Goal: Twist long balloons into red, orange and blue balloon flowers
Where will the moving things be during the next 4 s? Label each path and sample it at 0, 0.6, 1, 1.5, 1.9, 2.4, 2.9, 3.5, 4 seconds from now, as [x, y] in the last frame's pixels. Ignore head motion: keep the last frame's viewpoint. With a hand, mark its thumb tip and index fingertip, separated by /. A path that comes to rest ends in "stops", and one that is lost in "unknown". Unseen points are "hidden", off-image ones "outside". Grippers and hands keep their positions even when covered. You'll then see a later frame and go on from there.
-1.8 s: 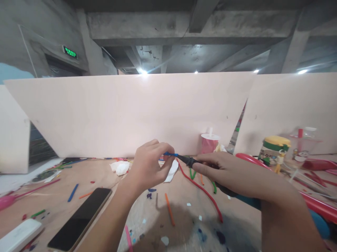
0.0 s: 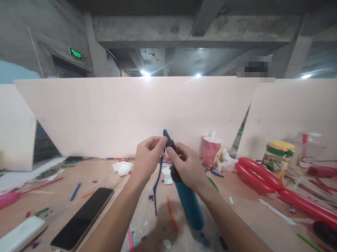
long blue balloon: [158, 175] [170, 140] [178, 186] [191, 133] [190, 132] [187, 132] [186, 133] [178, 138] [180, 138]
teal and black hand pump: [186, 194] [159, 197] [159, 197] [162, 198] [164, 198] [163, 198] [162, 197] [158, 194] [157, 194]
left hand: [167, 138]/[167, 143] [170, 141]/[174, 143] [172, 141]/[177, 149] [181, 147]/[184, 154] [182, 147]/[187, 155] [181, 148]/[186, 154] [179, 147]/[185, 154] [167, 141]/[171, 148] [165, 140]/[170, 146]
right hand: [168, 148]/[170, 157] [158, 159]/[166, 166] [169, 163]/[166, 167] [191, 134]/[187, 135] [188, 137]/[183, 135] [187, 134]/[183, 136] [183, 137]/[178, 136] [173, 156]/[173, 151] [174, 152]/[173, 153]

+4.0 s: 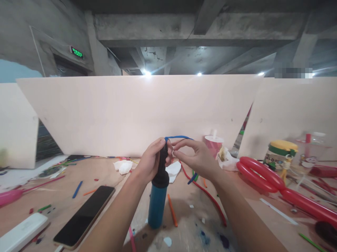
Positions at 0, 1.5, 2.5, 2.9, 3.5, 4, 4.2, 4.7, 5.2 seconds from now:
long blue balloon: [182, 137] [181, 136] [174, 137] [157, 182] [155, 175] [157, 176] [158, 177] [158, 177] [157, 184]
teal and black hand pump: [158, 193] [159, 193] [165, 202] [170, 188] stops
left hand: [166, 138]/[171, 145] [166, 138]/[170, 143] [162, 140]/[165, 144] [158, 137]/[163, 138] [158, 138]/[164, 142] [161, 139]/[164, 138] [160, 139]/[164, 140] [161, 138]/[165, 135] [159, 136]/[160, 142]
right hand: [175, 151]/[174, 152] [175, 150]/[177, 153] [170, 149]/[174, 150] [165, 189]/[162, 175] [164, 186]/[162, 177] [165, 186]/[161, 175] [164, 186]/[162, 177] stops

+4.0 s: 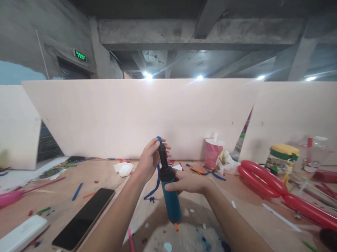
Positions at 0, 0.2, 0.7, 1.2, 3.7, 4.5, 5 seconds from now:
long blue balloon: [158, 179] [158, 179] [158, 180] [157, 187] [174, 130] [154, 108] [192, 151]
teal and black hand pump: [170, 192] [170, 192] [170, 192] [169, 192] outside hidden outside
left hand: [162, 142]/[165, 141] [161, 142]/[164, 142] [162, 141]/[166, 138] [160, 139]/[161, 145] [155, 144]/[147, 151] [107, 109]/[92, 109] [134, 150]/[127, 151]
right hand: [165, 189]/[162, 178] [165, 189]/[163, 180] [165, 189]/[162, 179] [164, 187]/[161, 182] outside unknown

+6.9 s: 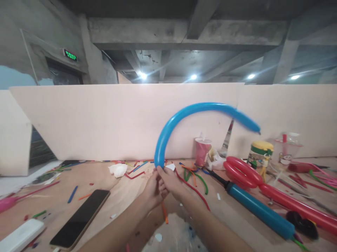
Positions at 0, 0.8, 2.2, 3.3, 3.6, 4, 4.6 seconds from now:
long blue balloon: [195, 108] [129, 93] [110, 103] [128, 94] [99, 123] [110, 162] [107, 167]
left hand: [164, 170]/[163, 178] [154, 161]/[152, 165] [166, 175]/[169, 170] [163, 161]/[162, 170] [162, 160]/[159, 169] [162, 161]/[160, 172] [164, 163]/[162, 173]

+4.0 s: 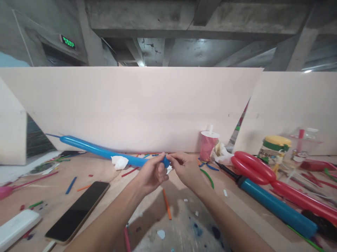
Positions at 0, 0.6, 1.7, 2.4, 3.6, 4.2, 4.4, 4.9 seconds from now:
long blue balloon: [108, 153] [105, 159] [93, 157] [103, 159] [109, 162] [104, 165] [64, 217] [102, 221]
left hand: [167, 153]/[164, 165] [169, 156]/[166, 166] [167, 165]/[169, 167] [167, 155]/[168, 165] [171, 167]/[177, 151] [163, 157]/[168, 157] [162, 162]/[169, 161] [164, 162]/[167, 165]
right hand: [170, 157]/[165, 159] [169, 157]/[167, 161] [169, 162]/[169, 168] [167, 156]/[163, 156] [181, 153]/[180, 159] [171, 158]/[174, 162] [172, 164]/[176, 166] [172, 165]/[178, 168]

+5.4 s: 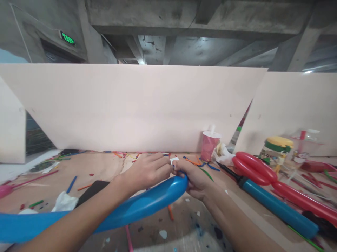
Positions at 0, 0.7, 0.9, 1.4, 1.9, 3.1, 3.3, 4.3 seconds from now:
long blue balloon: [108, 220] [108, 223] [112, 231] [129, 243] [130, 238] [134, 220] [89, 194] [90, 168]
left hand: [171, 169]/[170, 170] [171, 166]/[171, 169] [171, 166]/[170, 169] [171, 172]/[168, 176] [171, 169]/[172, 174] [186, 145]/[187, 146] [191, 166]/[187, 142] [183, 169]/[174, 159]
right hand: [176, 168]/[181, 171] [175, 170]/[181, 173] [174, 171]/[179, 173] [174, 181]/[180, 178] unknown

